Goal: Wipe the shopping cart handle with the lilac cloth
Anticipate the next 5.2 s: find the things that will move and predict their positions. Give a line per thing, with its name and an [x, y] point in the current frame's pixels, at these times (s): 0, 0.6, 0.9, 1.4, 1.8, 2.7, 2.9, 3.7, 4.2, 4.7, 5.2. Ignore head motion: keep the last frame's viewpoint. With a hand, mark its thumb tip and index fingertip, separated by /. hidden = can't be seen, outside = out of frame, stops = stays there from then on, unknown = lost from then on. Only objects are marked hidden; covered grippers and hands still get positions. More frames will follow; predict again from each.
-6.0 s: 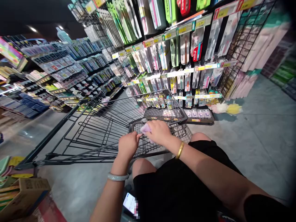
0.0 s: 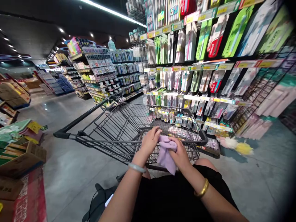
lilac cloth: [166, 154] [163, 141] [162, 142] [164, 147] [154, 136] [150, 139] [163, 143] [128, 136] [147, 140] [146, 139] [164, 137]
black wire shopping cart: [137, 131] [141, 133] [142, 134] [142, 133] [140, 134] [143, 134] [145, 133] stops
left hand: [162, 134]/[161, 129] [168, 140]/[165, 131] [161, 147]/[163, 135] [167, 147]/[164, 141] [153, 132]/[155, 127] [156, 142]/[150, 141] [165, 143]/[158, 142] [133, 137]/[130, 137] [148, 142]/[145, 138] [145, 139]/[142, 138] [165, 139]/[159, 138]
right hand: [170, 149]/[168, 140] [169, 133]/[168, 137] [167, 136]/[169, 140] [165, 138]/[168, 141] [165, 136]/[168, 142] [166, 136]/[168, 142] [168, 138]/[169, 144] [168, 138]/[169, 144] [150, 135]/[151, 141] [151, 138]/[153, 143] [180, 134]/[182, 139]

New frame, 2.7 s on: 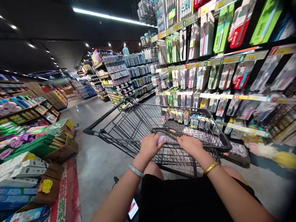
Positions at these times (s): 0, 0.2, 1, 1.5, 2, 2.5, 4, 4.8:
lilac cloth: [161, 140] [175, 144] [141, 136] [159, 140] [158, 139] [176, 139] [178, 142] [176, 137]
left hand: [168, 143]/[162, 141] [178, 145]/[170, 143] [145, 137]/[142, 136] [160, 143]/[157, 138] [157, 139]/[154, 138] [177, 140]/[172, 140] [180, 146]/[176, 141] [178, 141]/[173, 140]
right hand: [179, 137]/[181, 144] [181, 140]/[182, 146] [181, 139]/[183, 146] [162, 136]/[163, 141] [162, 139]/[165, 144] [195, 136]/[197, 142] [192, 136]/[193, 141] [185, 136]/[187, 142]

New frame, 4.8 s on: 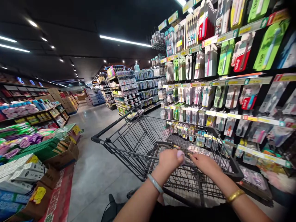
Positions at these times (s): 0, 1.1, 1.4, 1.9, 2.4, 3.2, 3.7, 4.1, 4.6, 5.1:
lilac cloth: [180, 155] [184, 152] [193, 161] [186, 150] [190, 159] [188, 161] [195, 179] [193, 182] [188, 163] [189, 162]
black wire shopping cart: [163, 146] [161, 146] [158, 146] [156, 146] [155, 147] [149, 146] [152, 146] [156, 143] [156, 140] [155, 140]
left hand: [183, 160]/[177, 158] [185, 159]/[180, 155] [193, 170]/[191, 159] [189, 147]/[181, 147] [176, 152]/[168, 158] [172, 154]/[168, 161] [173, 153]/[166, 161] [176, 153]/[168, 161] [179, 155]/[170, 163] [176, 154]/[169, 161]
right hand: [191, 155]/[192, 161] [193, 156]/[194, 162] [195, 156]/[195, 160] [189, 151]/[188, 140] [190, 163]/[187, 160] [181, 165]/[181, 163] [198, 186]/[190, 180] [198, 185]/[191, 181] [189, 170]/[184, 159] [194, 167]/[191, 159]

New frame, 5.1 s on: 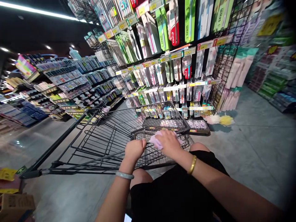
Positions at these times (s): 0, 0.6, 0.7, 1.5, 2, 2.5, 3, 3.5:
lilac cloth: [157, 141] [160, 142] [163, 143] [176, 142] [177, 142] [182, 146] [179, 140] [180, 126]
black wire shopping cart: [121, 137] [121, 138] [121, 138] [126, 135] [129, 134] [132, 134] stops
left hand: [145, 139]/[141, 149] [151, 137]/[148, 143] [157, 134]/[156, 140] [167, 138]/[163, 146] [165, 148]/[162, 156] [187, 152]/[171, 136] [184, 156]/[177, 161] [183, 153]/[178, 148]
right hand: [162, 143]/[158, 137] [166, 143]/[160, 140] [167, 144]/[160, 141] [176, 141]/[171, 142] [179, 145]/[173, 143] [182, 146]/[176, 144] [181, 145]/[176, 140] [183, 134]/[181, 126]

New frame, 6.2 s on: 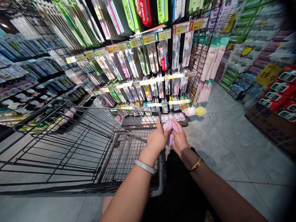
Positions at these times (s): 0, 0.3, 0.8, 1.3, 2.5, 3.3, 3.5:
lilac cloth: [170, 131] [169, 142] [168, 129] [168, 130] [164, 146] [164, 137] [164, 141]
black wire shopping cart: [96, 153] [97, 153] [97, 154] [98, 151] [96, 148] [103, 146] [102, 147]
left hand: [169, 128]/[158, 119] [170, 128]/[158, 118] [167, 128]/[157, 118] [164, 126]/[157, 117] [161, 125]/[155, 116] stops
right hand: [169, 130]/[171, 122] [166, 137]/[166, 131] [164, 131]/[166, 126] [165, 132]/[165, 127] [163, 142]/[163, 137] [161, 139]/[162, 132] [162, 142]/[162, 135]

